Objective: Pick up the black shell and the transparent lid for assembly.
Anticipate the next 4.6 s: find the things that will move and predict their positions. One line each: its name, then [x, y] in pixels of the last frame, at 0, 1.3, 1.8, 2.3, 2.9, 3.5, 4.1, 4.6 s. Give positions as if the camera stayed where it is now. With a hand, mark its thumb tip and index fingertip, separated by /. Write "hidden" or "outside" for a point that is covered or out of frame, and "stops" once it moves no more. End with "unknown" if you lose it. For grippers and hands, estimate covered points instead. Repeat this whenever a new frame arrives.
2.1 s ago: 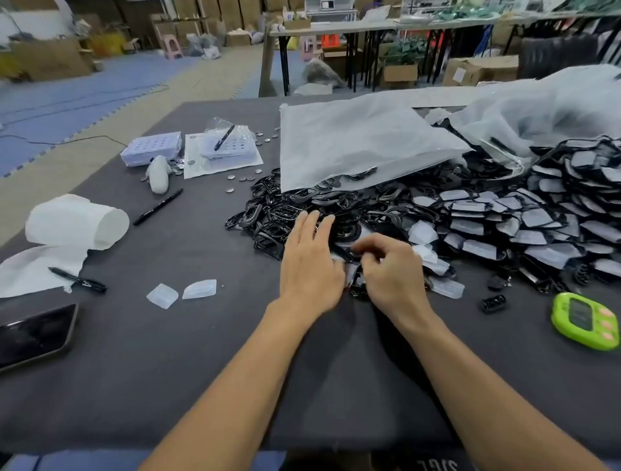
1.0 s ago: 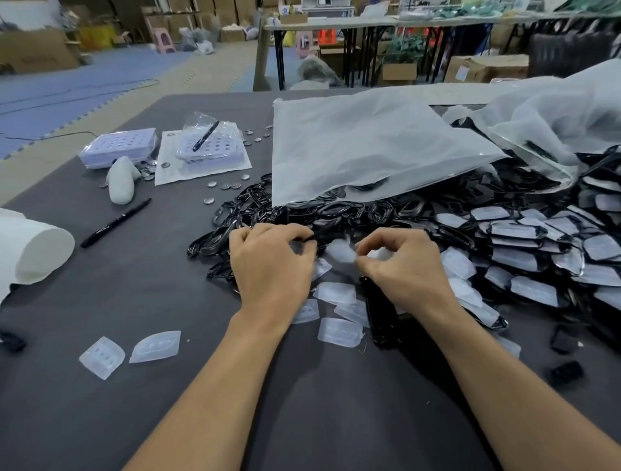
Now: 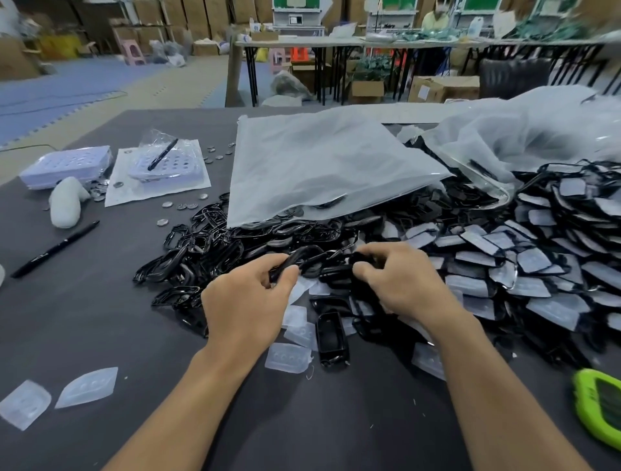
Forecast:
black oval shell frame: [295, 259] [296, 263] [304, 257] [304, 253] [306, 248] [308, 234] [311, 241] [315, 242]
black shell insert: [361, 260] [310, 265] [314, 257] [314, 251] [321, 246] [315, 243] stops
left hand: [296, 262]/[291, 256] [299, 275]/[282, 264] [306, 268]/[305, 242] [309, 263]/[302, 241] [291, 251]/[291, 237] [293, 248]/[297, 227] [300, 254]/[296, 237] [309, 260]/[304, 238]
right hand: [354, 263]/[349, 255] [322, 255]/[318, 258] [320, 248]/[324, 252] [322, 247]/[325, 250] [329, 249]/[331, 238] [320, 249]/[322, 233] [321, 251]/[312, 243] [323, 243]/[321, 245]

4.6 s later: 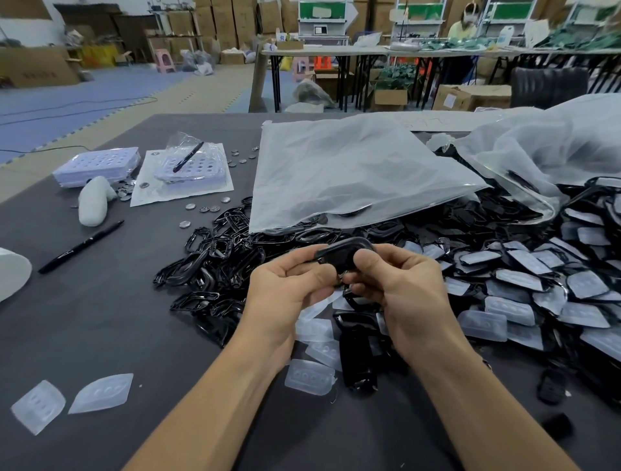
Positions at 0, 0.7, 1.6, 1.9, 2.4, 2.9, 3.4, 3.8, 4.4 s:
black oval shell frame: [343, 253] [336, 256] [338, 253] [337, 259] [333, 254] [333, 282] [353, 295] [338, 284] [346, 273]
black shell insert: [343, 257] [337, 260] [338, 256] [339, 262] [363, 276] [357, 273] [356, 296] [340, 285] [346, 275]
left hand: [337, 272]/[331, 248] [335, 270]/[334, 239] [317, 252]/[328, 240] [323, 260]/[322, 246] [316, 259]/[322, 244] [322, 257]/[332, 248] [346, 270]/[343, 263] [330, 259]/[318, 251] [330, 281]/[331, 267]
right hand: [352, 254]/[350, 256] [352, 256]/[344, 269] [358, 254]/[334, 263] [354, 253]/[325, 264] [356, 275]/[345, 261] [352, 276]/[353, 265] [343, 272]/[328, 270] [335, 277]/[316, 268] [345, 283]/[341, 265]

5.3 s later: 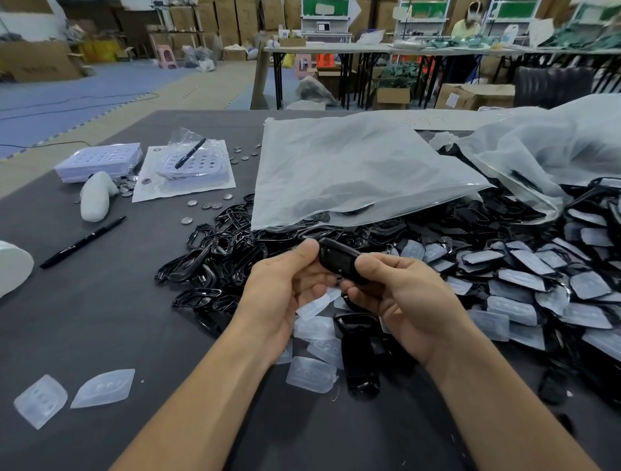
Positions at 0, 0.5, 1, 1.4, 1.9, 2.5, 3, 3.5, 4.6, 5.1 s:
black oval shell frame: [341, 260] [327, 278] [304, 271] [272, 254] [309, 271] [322, 281] [324, 285] [330, 282] [327, 280] [342, 276]
black shell insert: [341, 262] [328, 279] [307, 274] [273, 256] [311, 273] [323, 283] [325, 287] [330, 284] hidden hidden
transparent plastic lid: hidden hidden [315, 303] [305, 308] [346, 260] [347, 278] [351, 284] [357, 261] [334, 276] [344, 267]
left hand: [320, 244]/[336, 257] [326, 275]/[340, 268] [297, 265]/[317, 257] [270, 249]/[271, 233] [305, 259]/[311, 245] [323, 267]/[330, 257] [327, 273]/[334, 262] [333, 268]/[338, 255] [331, 261]/[335, 244] [335, 266]/[357, 250]
right hand: [349, 263]/[344, 265] [351, 266]/[348, 247] [395, 265]/[382, 256] [303, 319]/[301, 317] [351, 255]/[344, 266] [338, 275]/[345, 258] [347, 266]/[349, 264] [347, 274]/[351, 258] [328, 266]/[337, 267] [344, 257]/[355, 262]

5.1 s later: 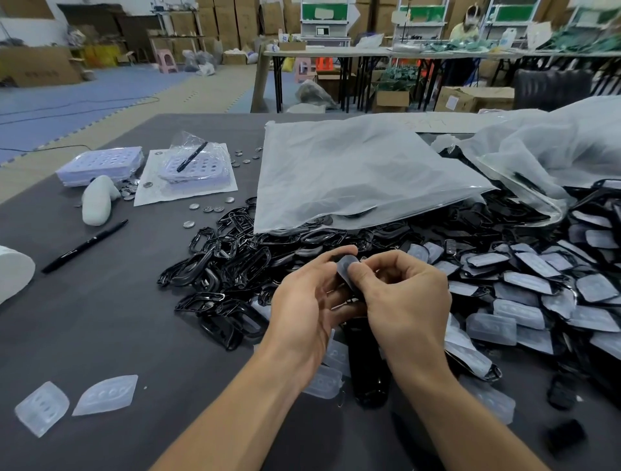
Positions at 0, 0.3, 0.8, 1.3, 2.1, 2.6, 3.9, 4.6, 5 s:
transparent plastic lid: [347, 271] [340, 265] [341, 272] [343, 276] [346, 284] [347, 285] [350, 281] [344, 291] [343, 282]
left hand: [339, 270]/[361, 253] [343, 276]/[356, 255] [333, 264]/[341, 252] [317, 247]/[339, 260] [333, 271]/[347, 272] [331, 267]/[349, 271] [337, 281]/[343, 268] [336, 274]/[348, 278] [334, 266]/[344, 268]
right hand: [347, 261]/[359, 266] [341, 262]/[366, 271] [350, 274]/[348, 273] [359, 269]/[349, 264] [356, 270]/[345, 267] [362, 275]/[342, 268] [368, 278]/[349, 266] [347, 275]/[341, 281] [353, 284]/[340, 269]

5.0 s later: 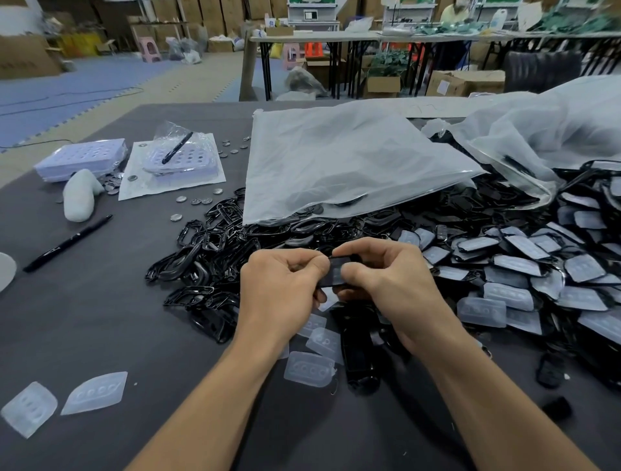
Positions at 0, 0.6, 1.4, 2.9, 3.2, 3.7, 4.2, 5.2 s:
black oval shell frame: [337, 272] [342, 269] [334, 273] [353, 276] [334, 258] [348, 255] [416, 229] hidden
black shell insert: hidden hidden hidden hidden [336, 261] [348, 257] [416, 231] hidden
transparent plastic lid: [335, 271] [340, 269] [333, 273] [353, 272] hidden hidden hidden hidden
left hand: [325, 255]/[335, 257] [327, 276]/[335, 259] [327, 257]/[331, 255] [339, 274]/[353, 258] [329, 265]/[332, 252] [335, 266]/[338, 260] [371, 279]/[375, 267] [352, 274]/[343, 240]
right hand: [345, 272]/[331, 258] [360, 276]/[339, 256] [345, 261]/[333, 257] [358, 268]/[347, 264] [349, 259]/[344, 254] [362, 253]/[360, 254] [436, 230]/[437, 233] [391, 256]/[366, 253]

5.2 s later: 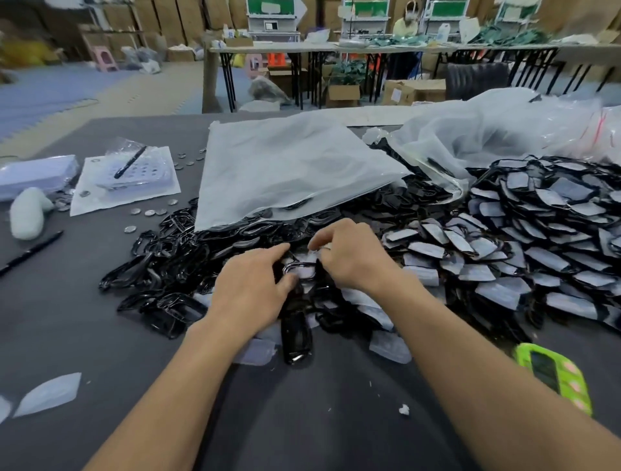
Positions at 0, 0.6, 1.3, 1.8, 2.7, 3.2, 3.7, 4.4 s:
second black oval shell frame: hidden [253, 249] [208, 237] [234, 244] [255, 257] [272, 261] [282, 266] [275, 264]
second black shell insert: hidden hidden hidden hidden hidden [318, 222] [281, 251] [280, 265]
left hand: [295, 268]/[288, 239] [256, 253]/[264, 246] [197, 228]/[198, 224] [224, 234]/[226, 227] [250, 247]/[250, 237] [262, 251]/[263, 238] [269, 256]/[272, 241] [271, 258]/[274, 243]
right hand: [329, 250]/[308, 249] [307, 241]/[303, 240] [312, 248]/[297, 232] [342, 231]/[336, 219] [369, 223]/[365, 212] [321, 220]/[315, 217] [286, 252]/[284, 244] [285, 259]/[281, 258]

